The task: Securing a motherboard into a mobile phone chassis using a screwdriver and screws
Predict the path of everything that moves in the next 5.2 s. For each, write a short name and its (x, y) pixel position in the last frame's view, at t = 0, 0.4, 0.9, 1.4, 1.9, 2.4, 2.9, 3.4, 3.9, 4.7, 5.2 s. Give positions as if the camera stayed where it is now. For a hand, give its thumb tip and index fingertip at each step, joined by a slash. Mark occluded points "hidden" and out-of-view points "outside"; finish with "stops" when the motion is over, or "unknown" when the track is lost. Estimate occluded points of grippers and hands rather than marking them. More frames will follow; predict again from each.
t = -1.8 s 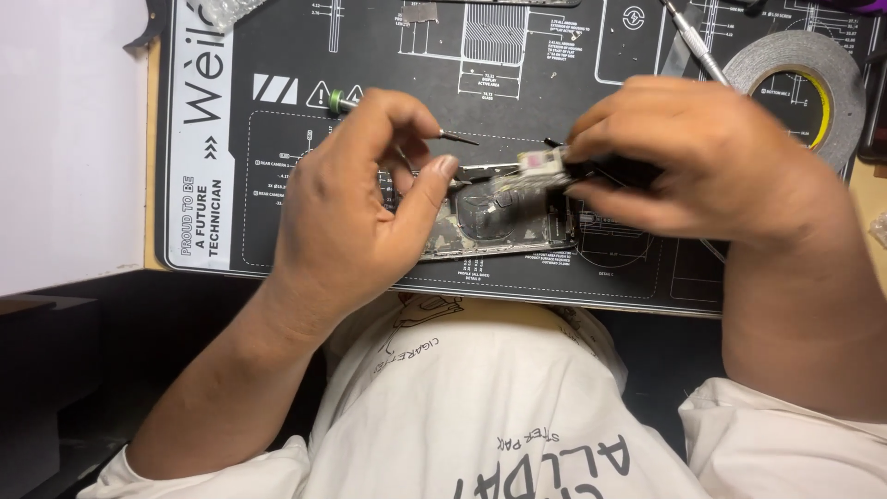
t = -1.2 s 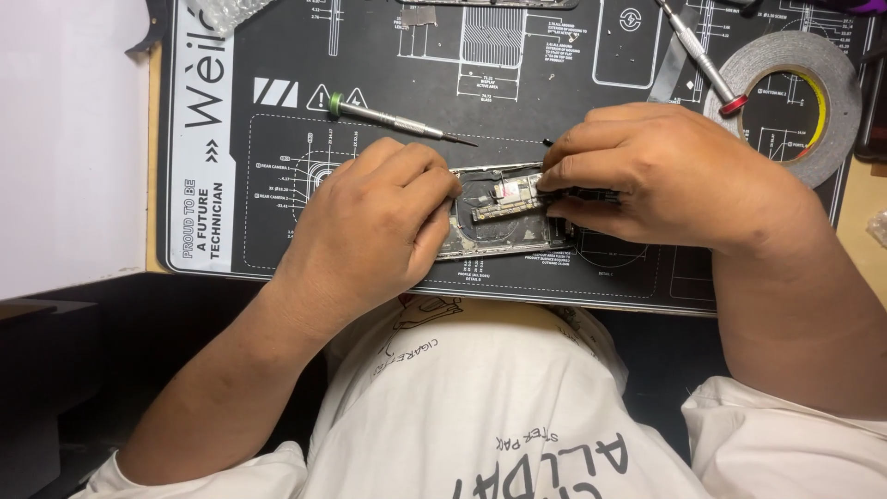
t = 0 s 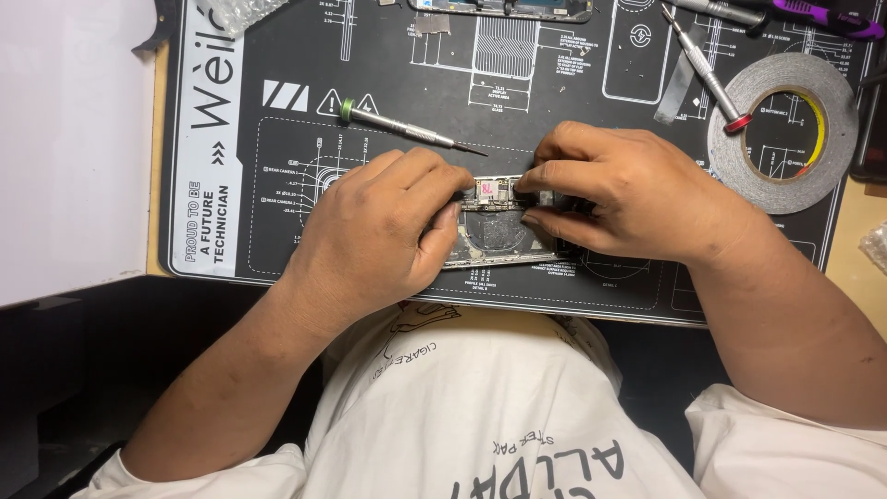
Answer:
phone motherboard: (499, 194) (495, 194) (489, 198) (487, 198) (499, 197) (488, 200) (475, 197) (473, 197) (469, 197) (446, 201) (447, 200)
left hand: (447, 203)/(461, 188) (468, 216)/(468, 177) (473, 225)/(462, 188) (465, 215)/(458, 194) (471, 207)/(453, 205) (473, 222)/(466, 177) (461, 219)/(455, 178) (442, 210)/(452, 186) (452, 228)/(454, 172) (427, 234)/(414, 196) (420, 236)/(420, 189)
right hand: (528, 216)/(522, 187) (524, 209)/(532, 188) (516, 214)/(526, 195) (520, 207)/(545, 204) (531, 217)/(576, 218) (522, 227)/(558, 226) (508, 215)/(537, 227) (495, 207)/(509, 206) (488, 212)/(505, 199) (479, 203)/(485, 190) (475, 199)/(478, 188)

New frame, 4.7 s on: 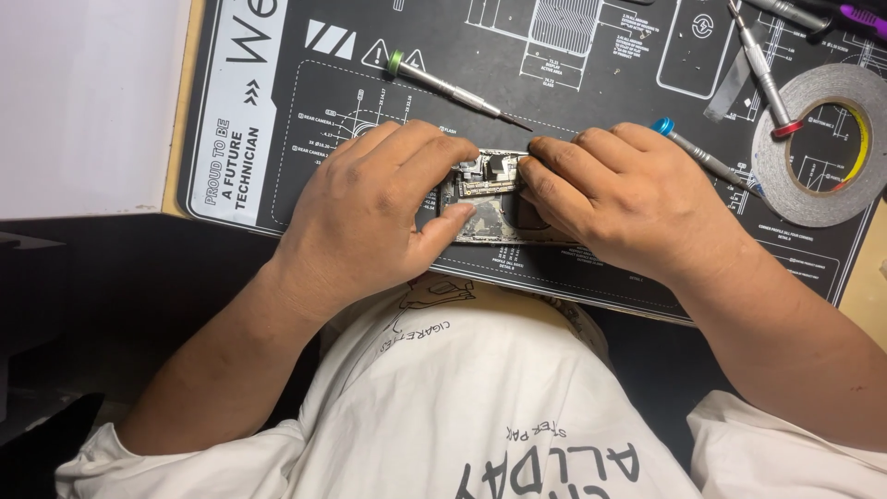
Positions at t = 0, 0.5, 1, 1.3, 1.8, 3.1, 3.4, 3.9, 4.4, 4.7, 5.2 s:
left hand: (469, 204)/(465, 162) (458, 206)/(468, 156) (460, 207)/(470, 156) (458, 205)/(469, 154) (459, 205)/(470, 157) (447, 184)/(442, 194) (449, 183)/(447, 189) (453, 184)/(459, 172) (476, 179)/(461, 181) (483, 176)/(458, 186) (474, 184)/(454, 188)
right hand: (524, 179)/(534, 165) (521, 175)/(528, 163) (509, 179)/(533, 169) (511, 179)/(523, 175) (509, 178)/(534, 179) (501, 177)/(537, 182) (498, 186)/(532, 171) (513, 200)/(529, 166) (530, 184)/(526, 164) (515, 189)/(529, 168) (517, 182)/(521, 176)

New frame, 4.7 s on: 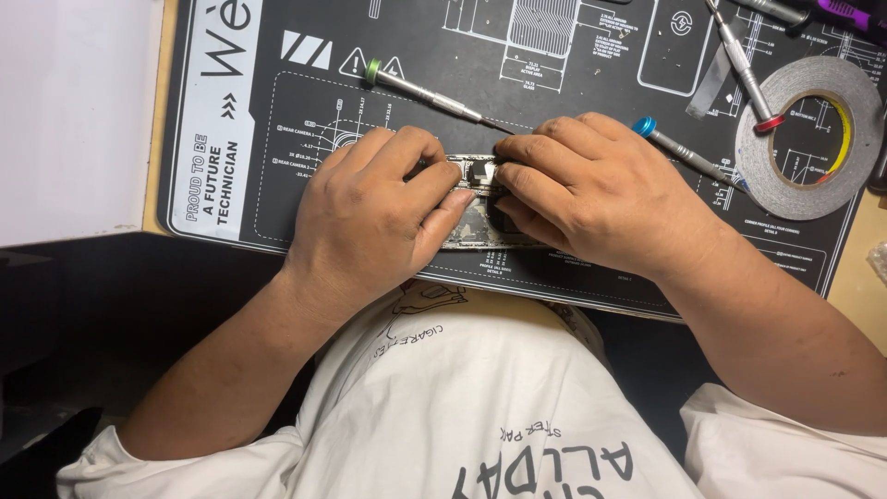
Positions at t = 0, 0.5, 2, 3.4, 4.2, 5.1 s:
left hand: (463, 181)/(438, 192) (455, 188)/(435, 194) (460, 185)/(459, 138) (454, 183)/(440, 190) (456, 181)/(440, 189) (472, 194)/(490, 180)
right hand: (497, 192)/(509, 170) (497, 185)/(501, 179) (495, 191)/(515, 158) (499, 213)/(516, 149) (528, 183)/(553, 173) (530, 187)/(521, 159)

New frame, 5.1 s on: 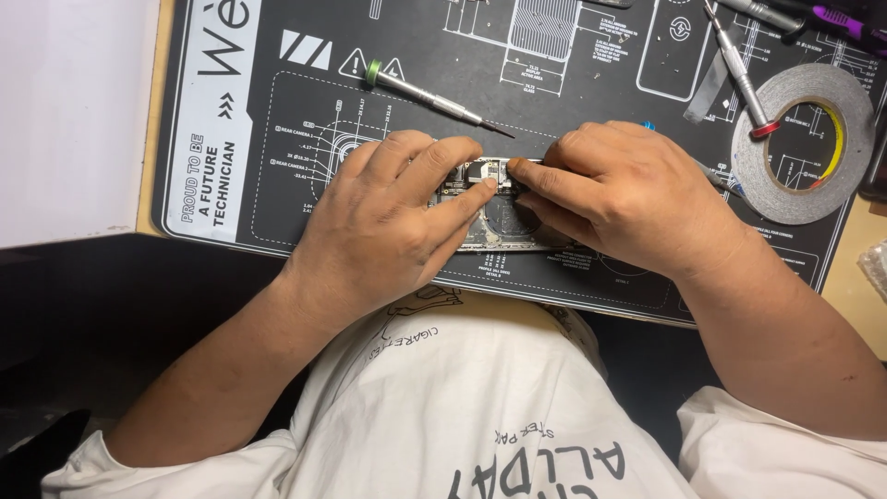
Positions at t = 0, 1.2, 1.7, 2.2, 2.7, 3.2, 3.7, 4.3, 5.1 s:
phone motherboard: (492, 175) (520, 173) stops
left hand: (471, 198)/(489, 184) (484, 181)/(504, 177) (488, 193)/(509, 165) (492, 190)/(508, 167) (514, 199)/(504, 171) (507, 194)/(508, 165) (511, 182)/(496, 182) (499, 174)/(488, 192) (489, 193)/(502, 175)
right hand: (528, 190)/(519, 162) (553, 199)/(543, 166) (530, 183)/(553, 171) (557, 208)/(534, 181) (521, 266)/(536, 172) (520, 268)/(537, 186) (515, 282)/(535, 187) (504, 274)/(533, 183) (503, 268)/(523, 187)

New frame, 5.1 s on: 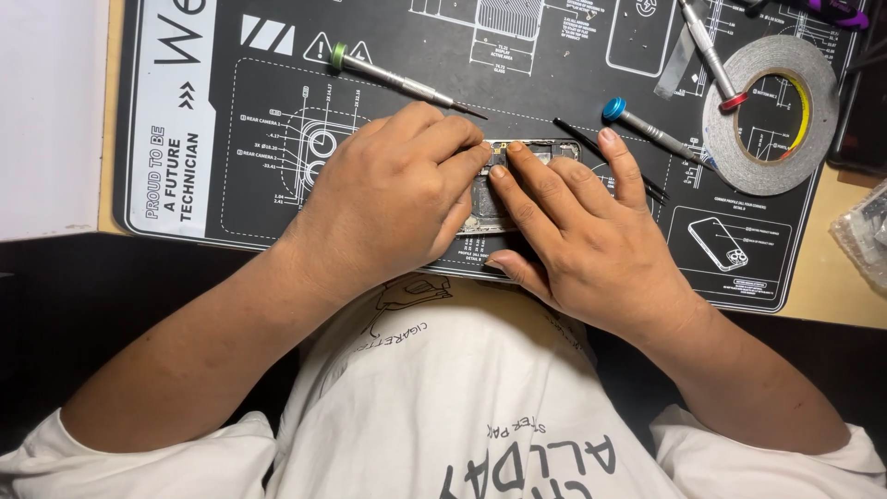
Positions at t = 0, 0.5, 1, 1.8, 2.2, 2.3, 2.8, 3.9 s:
phone motherboard: (495, 157) (480, 159) (463, 158) stops
left hand: (466, 177)/(478, 157) (450, 180)/(477, 131) (415, 183)/(413, 148) (473, 224)/(459, 155) (468, 219)/(454, 160) (467, 221)/(453, 160) (474, 234)/(453, 156) (477, 235)/(454, 157)
right hand: (484, 252)/(500, 170) (473, 247)/(493, 168) (476, 251)/(487, 174) (478, 254)/(488, 174) (478, 258)/(490, 174) (481, 256)/(490, 175) (496, 226)/(487, 174) (517, 221)/(499, 173)

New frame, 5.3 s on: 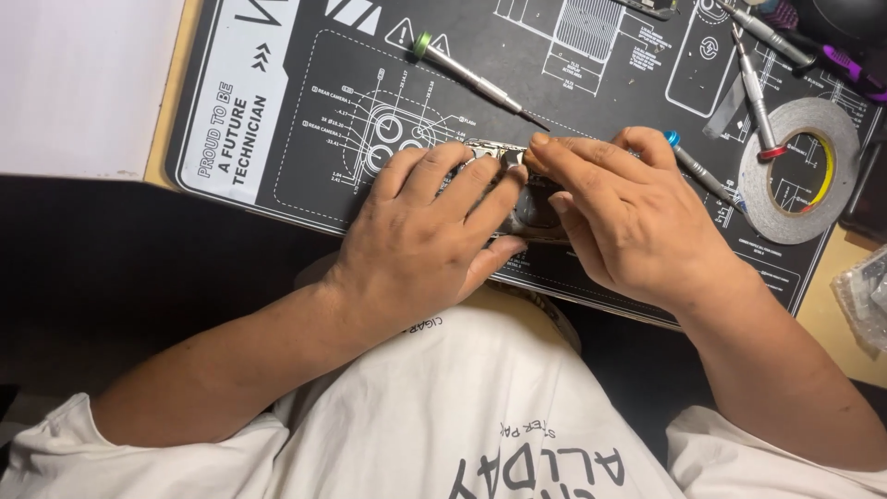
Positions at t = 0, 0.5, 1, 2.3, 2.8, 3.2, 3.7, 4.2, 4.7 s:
left hand: (524, 241)/(509, 178) (513, 238)/(482, 165) (515, 241)/(484, 151) (514, 251)/(484, 130) (511, 252)/(483, 130) (511, 251)/(484, 130) (515, 236)/(489, 151) (492, 191)/(476, 185) (506, 184)/(477, 194)
right hand: (560, 193)/(540, 147) (551, 187)/(511, 164) (541, 192)/(512, 167) (538, 193)/(515, 172) (544, 190)/(507, 169) (534, 189)/(509, 173) (530, 198)/(510, 175) (543, 197)/(515, 176) (545, 196)/(518, 177)

